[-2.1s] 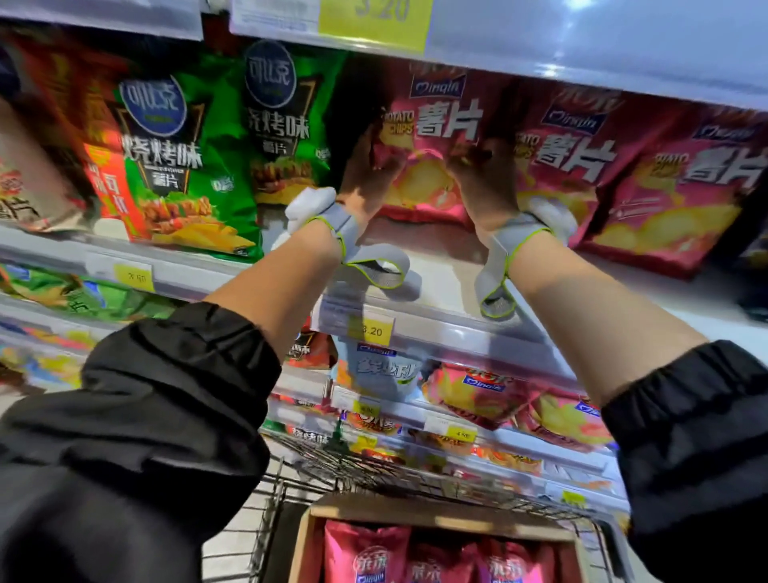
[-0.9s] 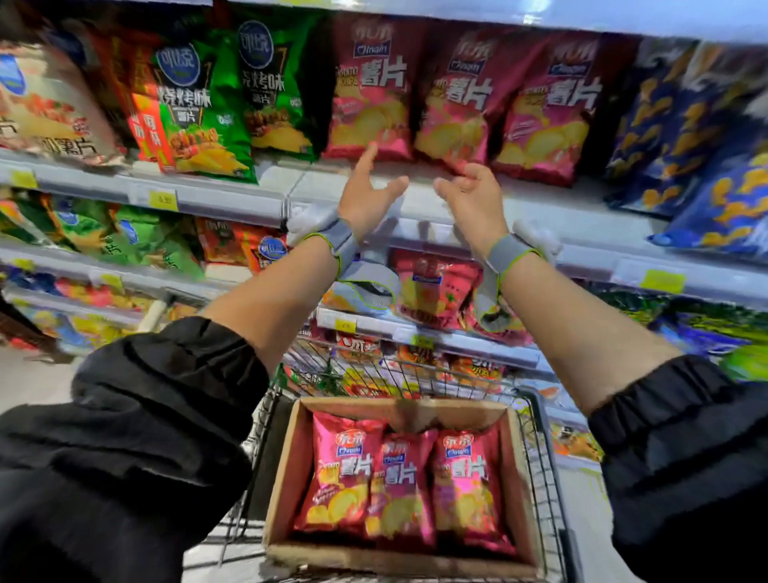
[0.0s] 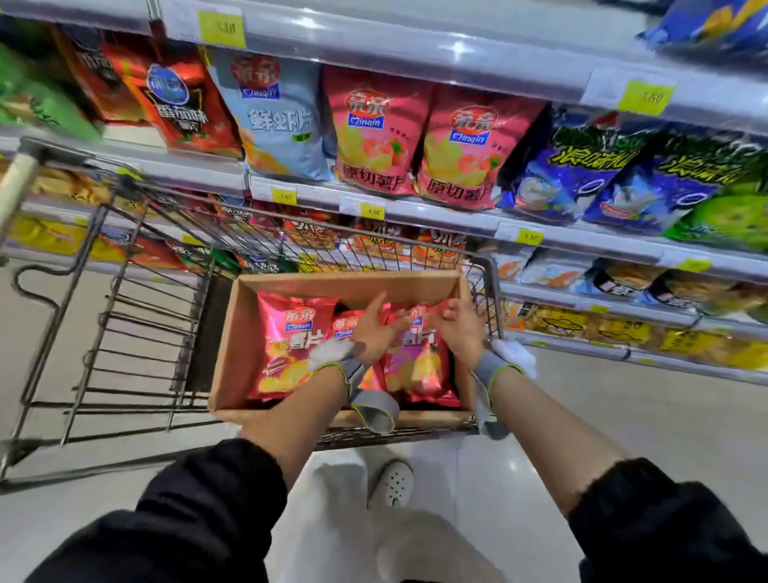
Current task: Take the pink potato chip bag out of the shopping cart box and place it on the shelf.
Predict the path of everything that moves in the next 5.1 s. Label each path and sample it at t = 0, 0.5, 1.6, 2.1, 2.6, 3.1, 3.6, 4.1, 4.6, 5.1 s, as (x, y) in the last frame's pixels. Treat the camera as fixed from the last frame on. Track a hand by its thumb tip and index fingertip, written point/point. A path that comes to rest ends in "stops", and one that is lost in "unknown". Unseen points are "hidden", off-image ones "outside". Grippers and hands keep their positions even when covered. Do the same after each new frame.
pink potato chip bag: (422, 351) (425, 357) (421, 340) (440, 272) (471, 85) outside outside outside outside outside
left hand: (409, 320)/(385, 294) (413, 339)/(398, 340) (422, 329)/(407, 337) (454, 281)/(430, 283) (471, 89)/(440, 66) outside outside outside outside (459, 38)/(416, 5)
right hand: (424, 319)/(435, 313) (418, 344)/(440, 340) (414, 324)/(441, 333) (451, 278)/(477, 275) (485, 69)/(505, 74) outside outside outside outside (515, 35)/(551, 38)

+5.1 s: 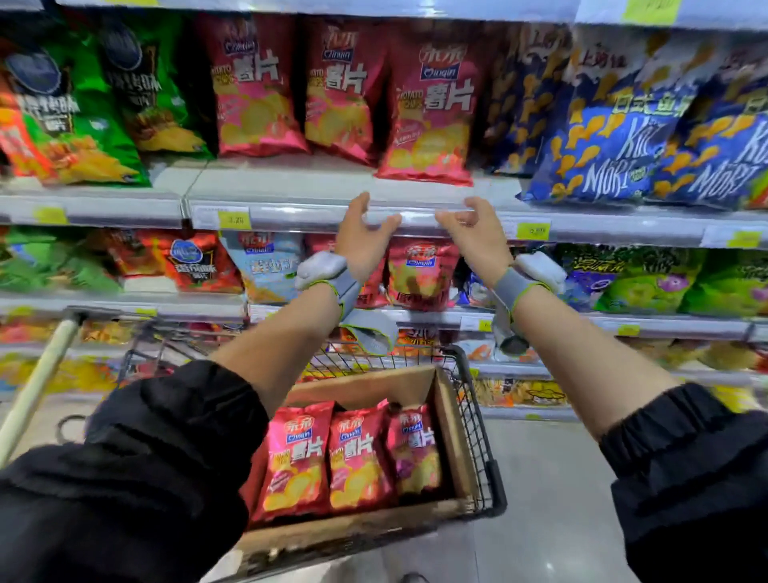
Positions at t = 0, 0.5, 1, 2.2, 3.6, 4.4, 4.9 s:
pink potato chip bag: (358, 457) (358, 457) (370, 473) (386, 469) (356, 202) (347, 115) (348, 110)
left hand: (397, 217)/(366, 197) (367, 378)/(343, 366) (350, 452)/(341, 455) (364, 442)/(353, 443) (340, 201)/(320, 198) (326, 88)/(305, 92) (330, 88)/(301, 78)
right hand: (433, 213)/(459, 206) (393, 358)/(402, 350) (367, 447)/(375, 442) (371, 441)/(380, 440) (357, 202)/(369, 202) (339, 84)/(367, 83) (346, 88)/(375, 83)

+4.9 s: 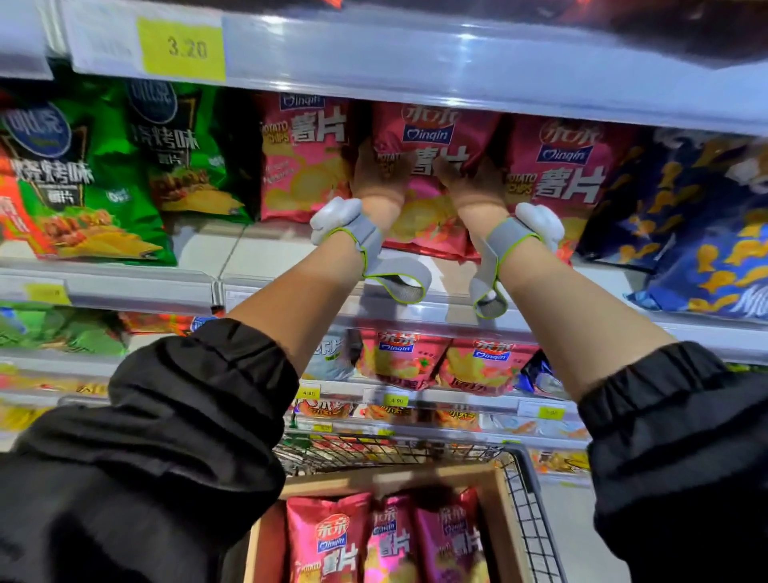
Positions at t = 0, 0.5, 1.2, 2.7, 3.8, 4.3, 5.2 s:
pink potato chip bag: (328, 541) (328, 541) (328, 541) (329, 551) (358, 542) (367, 433) (303, 177)
left hand: (410, 156)/(371, 139) (420, 173)/(377, 169) (412, 372)/(369, 353) (329, 556)/(297, 559) (363, 564)/(337, 542) (364, 448)/(342, 434) (288, 161)/(266, 156)
right hand: (432, 159)/(461, 149) (432, 186)/(465, 179) (444, 369)/(466, 347) (333, 563)/(339, 557) (365, 560)/(364, 540) (381, 446)/(382, 419) (318, 170)/(335, 175)

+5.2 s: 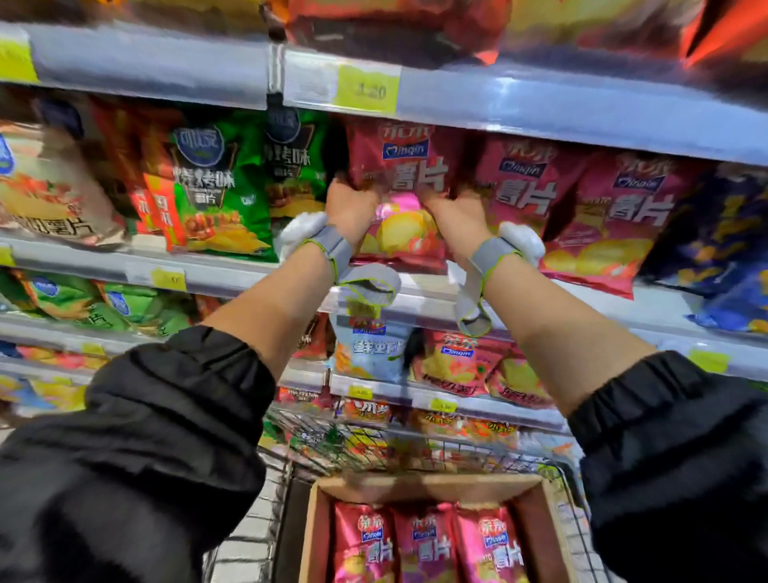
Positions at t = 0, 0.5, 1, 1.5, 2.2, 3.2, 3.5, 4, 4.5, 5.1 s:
pink potato chip bag: (403, 192) (397, 183) (391, 185) (377, 189) stops
pink potato chip bag: (491, 545) (491, 545) (491, 545) (491, 545) (491, 545) (491, 561) (491, 565) (490, 558) (475, 554) (503, 464)
left hand: (393, 178)/(368, 174) (391, 169)/(352, 164) (390, 181)/(350, 181) (410, 278)/(367, 265) (409, 499)/(401, 496) (494, 547)/(470, 556) (497, 557)/(478, 562) (492, 556)/(473, 557) (482, 552)/(457, 550) (514, 485)/(492, 471)
right hand: (417, 187)/(426, 192) (409, 181)/(426, 179) (410, 200)/(435, 197) (451, 290)/(468, 283) (462, 474)/(465, 474) (496, 546)/(520, 552) (497, 550)/(519, 558) (503, 551)/(515, 560) (495, 543)/(506, 550) (529, 474)/(529, 466)

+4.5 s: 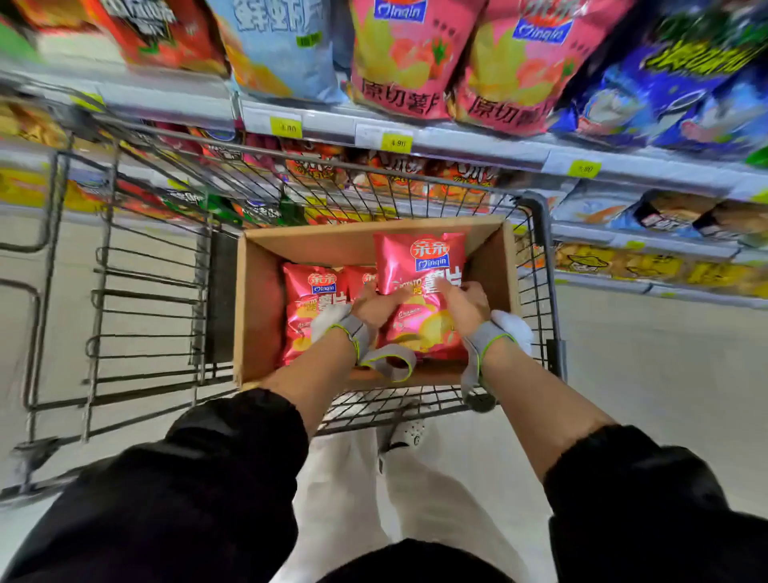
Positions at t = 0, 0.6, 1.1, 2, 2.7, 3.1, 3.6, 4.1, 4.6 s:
pink potato chip bag: (421, 295) (449, 175) outside outside outside outside outside stops
pink potato chip bag: (359, 288) (359, 288) (359, 288) (359, 288) (359, 288) (359, 288) (359, 288) (359, 288) (380, 310)
left hand: (421, 284)/(400, 289) (448, 176)/(427, 174) outside outside outside outside (515, 121)/(463, 104) (397, 273)/(392, 273) (376, 303)/(368, 309)
right hand: (438, 279)/(452, 289) (472, 156)/(480, 168) outside outside outside outside (561, 126)/(580, 126) (432, 262)/(441, 258) (394, 304)/(403, 301)

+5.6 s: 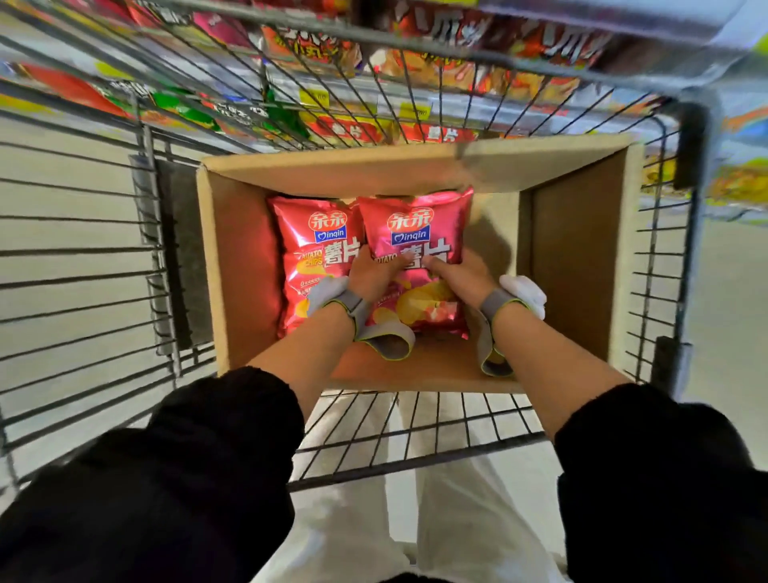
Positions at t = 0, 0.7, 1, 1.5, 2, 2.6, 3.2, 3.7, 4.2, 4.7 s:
pink potato chip bag: (414, 262) (508, 179) hidden hidden hidden hidden hidden hidden hidden hidden
left hand: (418, 252)/(399, 249) (494, 180)/(464, 161) unknown
right hand: (421, 259)/(431, 251) (530, 185)/(524, 156) unknown

